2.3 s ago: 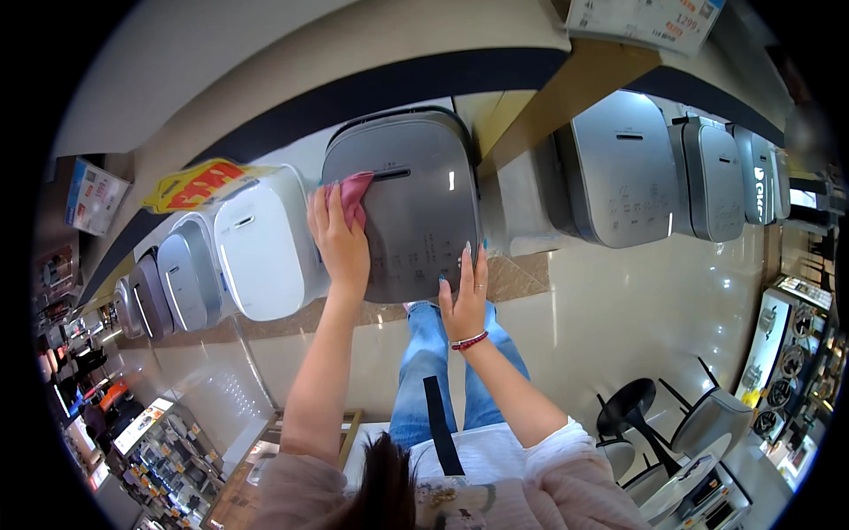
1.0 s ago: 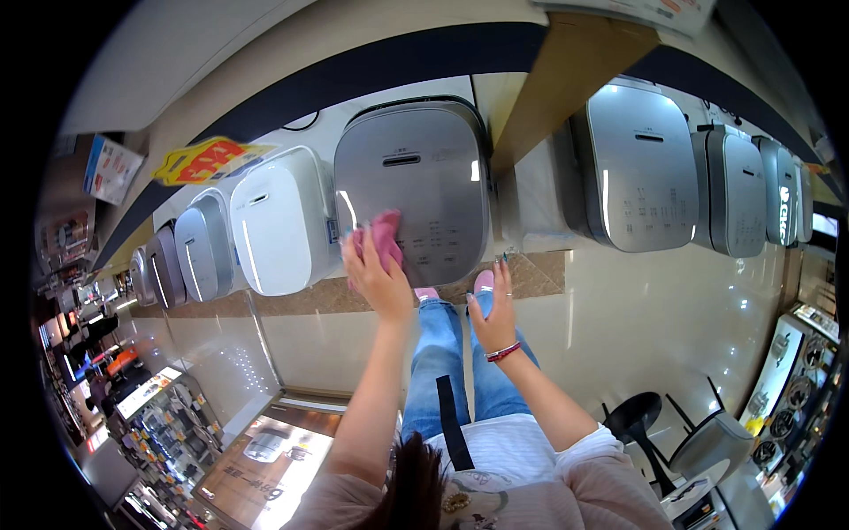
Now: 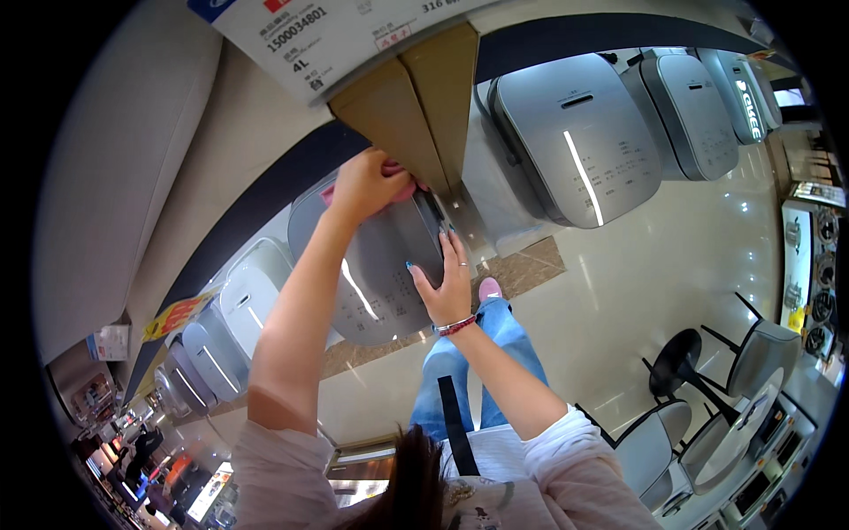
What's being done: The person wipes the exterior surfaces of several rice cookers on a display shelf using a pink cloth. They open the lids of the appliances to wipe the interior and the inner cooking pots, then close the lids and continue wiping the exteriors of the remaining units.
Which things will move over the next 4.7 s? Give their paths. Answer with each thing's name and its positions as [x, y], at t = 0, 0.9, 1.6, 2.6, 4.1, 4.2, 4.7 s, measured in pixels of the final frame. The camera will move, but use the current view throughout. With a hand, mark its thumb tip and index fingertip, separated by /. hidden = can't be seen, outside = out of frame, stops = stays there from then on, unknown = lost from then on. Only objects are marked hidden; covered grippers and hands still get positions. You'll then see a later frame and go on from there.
pink cloth: [395, 183] [308, 235] [357, 329] [477, 231] [456, 207] [456, 211] [463, 281]
left hand: [405, 170]/[402, 163] [297, 203]/[292, 204] [365, 328]/[356, 326] [340, 298]/[314, 284] [337, 280]/[307, 269] [339, 279]/[309, 267] [336, 283]/[303, 273]
right hand: [417, 269]/[444, 235] [435, 262]/[451, 233] [432, 259]/[450, 229] [477, 247]/[483, 226] [463, 218]/[456, 196] [463, 221]/[455, 199] [461, 275]/[455, 262]

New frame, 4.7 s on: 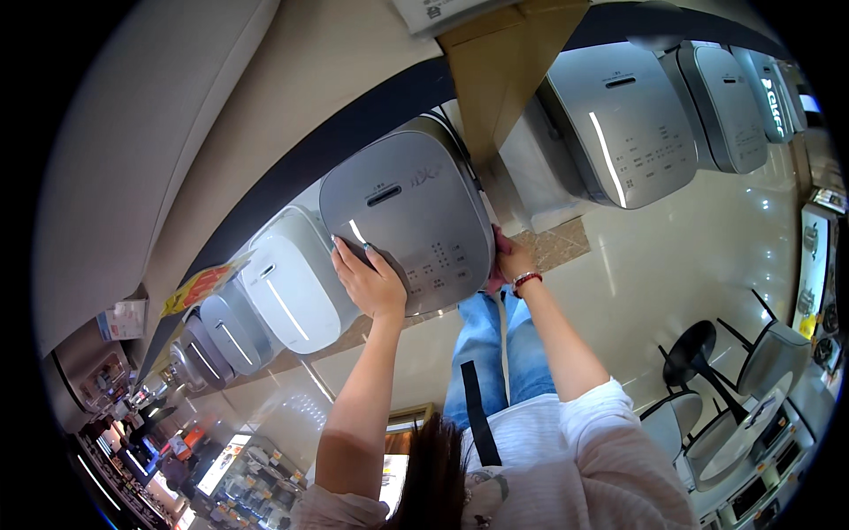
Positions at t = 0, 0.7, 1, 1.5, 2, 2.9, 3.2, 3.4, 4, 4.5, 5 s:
pink cloth: [497, 254] [426, 356] [517, 272] [404, 273] [486, 371] [542, 339] [550, 334] [555, 333] [560, 337] [563, 348] [563, 344]
dark gray rice cooker lid: [405, 223] [405, 223] [405, 223] [405, 223] [405, 223] [405, 223] [405, 223] [405, 223] [405, 223] [404, 220] [380, 217]
left hand: [370, 252]/[336, 240] [377, 245]/[344, 234] [391, 284]/[362, 269] [389, 295]/[385, 276] [422, 298]/[448, 287] [405, 282]/[420, 272] [403, 283]/[418, 274] [400, 282]/[418, 278] [403, 282]/[438, 285] [399, 286]/[435, 283] [321, 283]/[289, 285]
right hand: [495, 249]/[489, 235] [434, 359]/[422, 353] [510, 291]/[516, 262] [382, 297]/[377, 269] [484, 352]/[480, 345] [541, 343]/[545, 337] [549, 334]/[553, 332] [555, 333]/[559, 331] [559, 337]/[563, 337] [562, 348]/[564, 349] [562, 344]/[566, 347]

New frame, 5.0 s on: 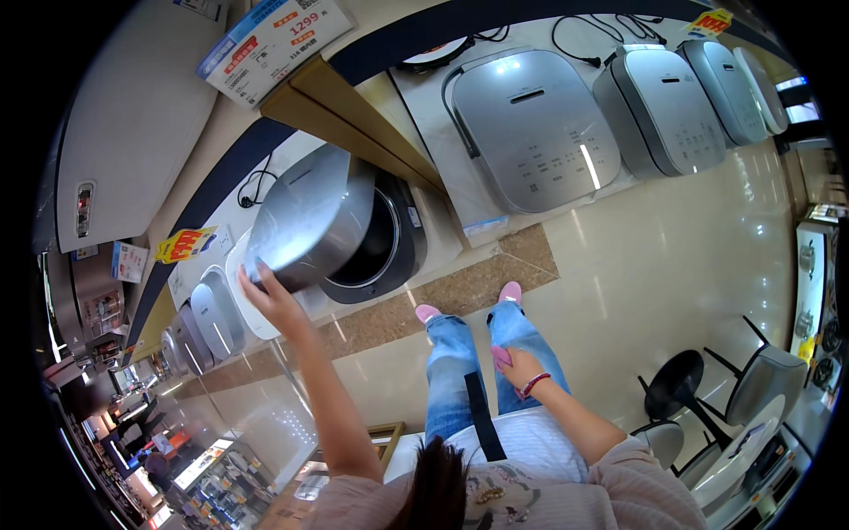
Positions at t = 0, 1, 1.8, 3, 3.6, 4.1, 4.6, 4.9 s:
pink cloth: [501, 356] [426, 226] [392, 361] [333, 290] [409, 316] [339, 313] [309, 205] [313, 199]
dark gray rice cooker lid: [305, 219] [284, 203] stops
left hand: [263, 265]/[246, 269] [325, 314]/[320, 305] [352, 327]/[352, 315] [354, 302]/[331, 285] [418, 329]/[403, 306] [331, 319]/[323, 306] [304, 204]/[307, 188] [307, 204]/[313, 186]
right hand: [499, 356]/[506, 361] [432, 248]/[430, 224] [399, 364]/[394, 348] [452, 365]/[449, 356] [475, 365]/[472, 358] [452, 365]/[449, 362] [435, 371]/[432, 368] [445, 373]/[442, 371]

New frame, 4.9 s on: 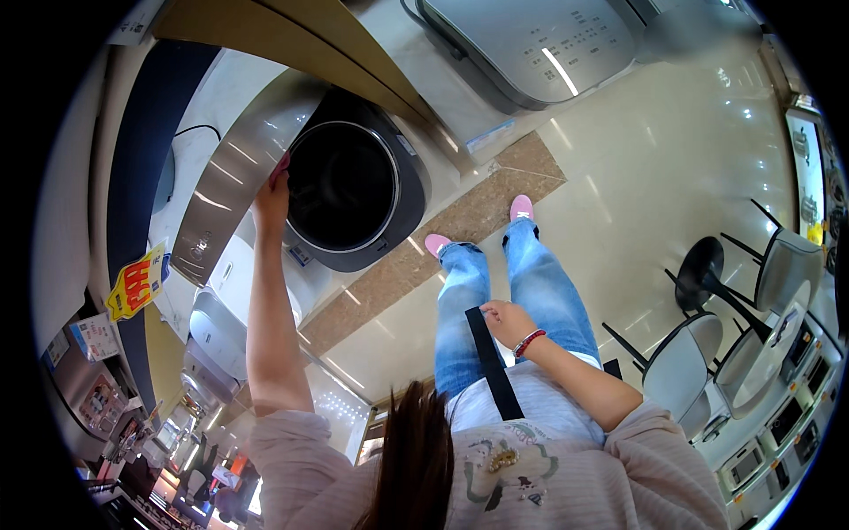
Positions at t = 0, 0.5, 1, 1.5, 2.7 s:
pink cloth: [281, 167] [268, 197] [363, 322] [263, 167] [515, 253]
left hand: [276, 175]/[276, 152] [281, 208]/[272, 196] [346, 308]/[355, 302] [279, 169]/[275, 151] [506, 277]/[513, 249]
right hand: [488, 314]/[483, 312] [496, 318]/[491, 314] [516, 311]/[512, 309] [532, 312]/[527, 310] [513, 289]/[526, 235]

